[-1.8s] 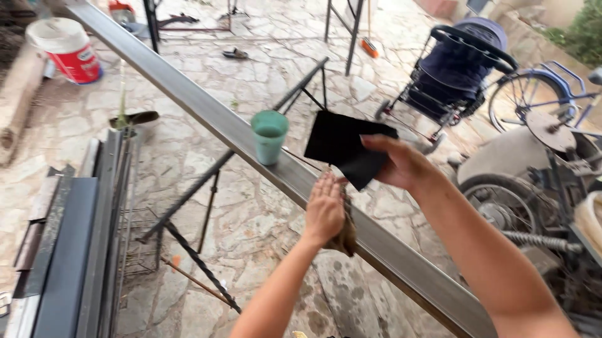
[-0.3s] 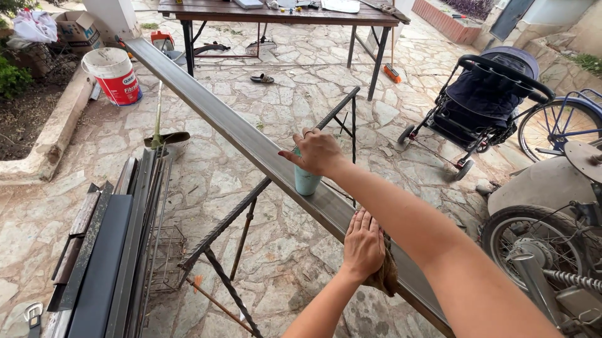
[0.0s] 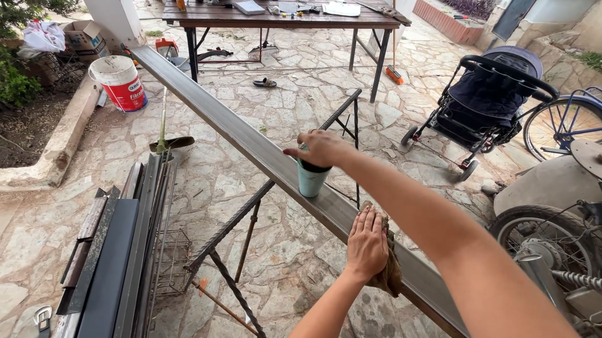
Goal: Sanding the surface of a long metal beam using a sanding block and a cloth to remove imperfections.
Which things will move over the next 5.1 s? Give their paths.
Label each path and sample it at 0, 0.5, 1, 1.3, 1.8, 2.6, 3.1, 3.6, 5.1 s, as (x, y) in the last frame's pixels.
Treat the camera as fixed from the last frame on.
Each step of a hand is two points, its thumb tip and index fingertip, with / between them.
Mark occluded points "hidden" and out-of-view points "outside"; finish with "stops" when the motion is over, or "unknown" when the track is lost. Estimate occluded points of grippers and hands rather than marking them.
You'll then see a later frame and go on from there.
black sandpaper sheet: (315, 166) (319, 148) (559, 294) outside (458, 305) outside (470, 325) outside outside
dirty brown cloth: (386, 263) (383, 261) (378, 261) (379, 256) (380, 252) (372, 265) stops
left hand: (385, 231)/(379, 216) (382, 231)/(378, 216) (376, 242)/(372, 219) (379, 236)/(372, 216) (379, 237)/(373, 217) (401, 235)/(389, 223) (402, 233)/(390, 224) (401, 231)/(389, 225) (399, 229)/(389, 230)
right hand: (285, 156)/(301, 148) (327, 135)/(317, 128) (571, 294)/(567, 282) outside (404, 285)/(434, 261) (499, 329)/(557, 336) (409, 326)/(443, 281) outside outside/(456, 314)

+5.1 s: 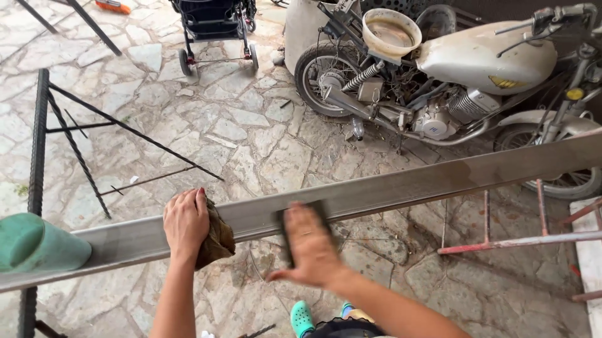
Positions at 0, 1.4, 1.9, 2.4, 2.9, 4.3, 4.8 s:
black sandpaper sheet: (305, 230) (334, 218) (365, 215) (434, 187) (443, 184) (453, 188) (423, 204)
right hand: (269, 288)/(284, 215) (305, 270)/(315, 206) (344, 268)/(348, 201) (401, 194)/(433, 166) (418, 190)/(434, 162) (412, 196)/(450, 172) (389, 219)/(418, 184)

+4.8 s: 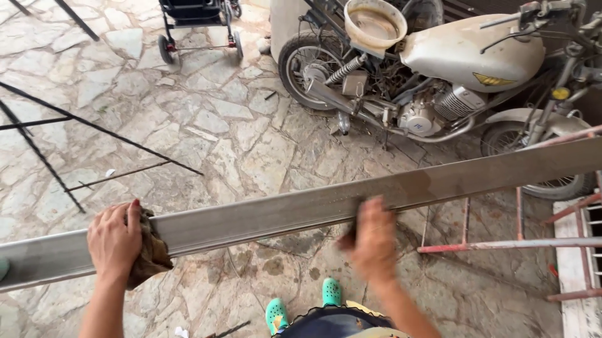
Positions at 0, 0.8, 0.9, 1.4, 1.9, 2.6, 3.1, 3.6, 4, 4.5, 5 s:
black sandpaper sheet: (369, 221) (346, 236) (378, 217) (342, 232) (337, 234) (354, 215) (296, 236) (319, 195) (302, 202) (232, 247) (276, 243)
right hand: (331, 237)/(365, 199) (314, 264)/(344, 213) (349, 230)/(386, 195) (314, 253)/(342, 210) (299, 257)/(331, 213) (330, 230)/(356, 186) (259, 272)/(287, 211) (281, 223)/(311, 177) (260, 228)/(290, 179) (217, 299)/(209, 232) (261, 298)/(255, 228)

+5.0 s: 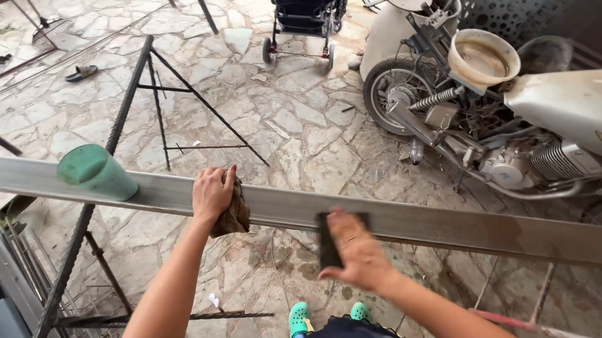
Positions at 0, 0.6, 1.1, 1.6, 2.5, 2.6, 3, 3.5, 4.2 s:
black sandpaper sheet: (341, 239) (416, 220) (455, 221) (397, 225) (442, 219) (504, 224) (471, 225) (431, 225) (442, 225)
dirty brown cloth: (230, 208) (231, 210) (229, 210) (228, 211) (230, 211) (233, 213) (231, 211) (228, 203) (228, 196)
left hand: (235, 168)/(228, 174) (238, 170)/(226, 173) (234, 172)/(224, 172) (236, 168)/(224, 172) (232, 170)/(226, 171) (236, 169)/(228, 173) (233, 171)/(226, 170) (235, 203)/(217, 177) (249, 214)/(220, 179)
right hand: (316, 284)/(326, 219) (388, 251)/(409, 200) (422, 239)/(454, 198) (388, 256)/(395, 198) (435, 237)/(440, 196) (480, 215)/(530, 210) (463, 224)/(458, 213) (423, 230)/(424, 203) (416, 228)/(443, 206)

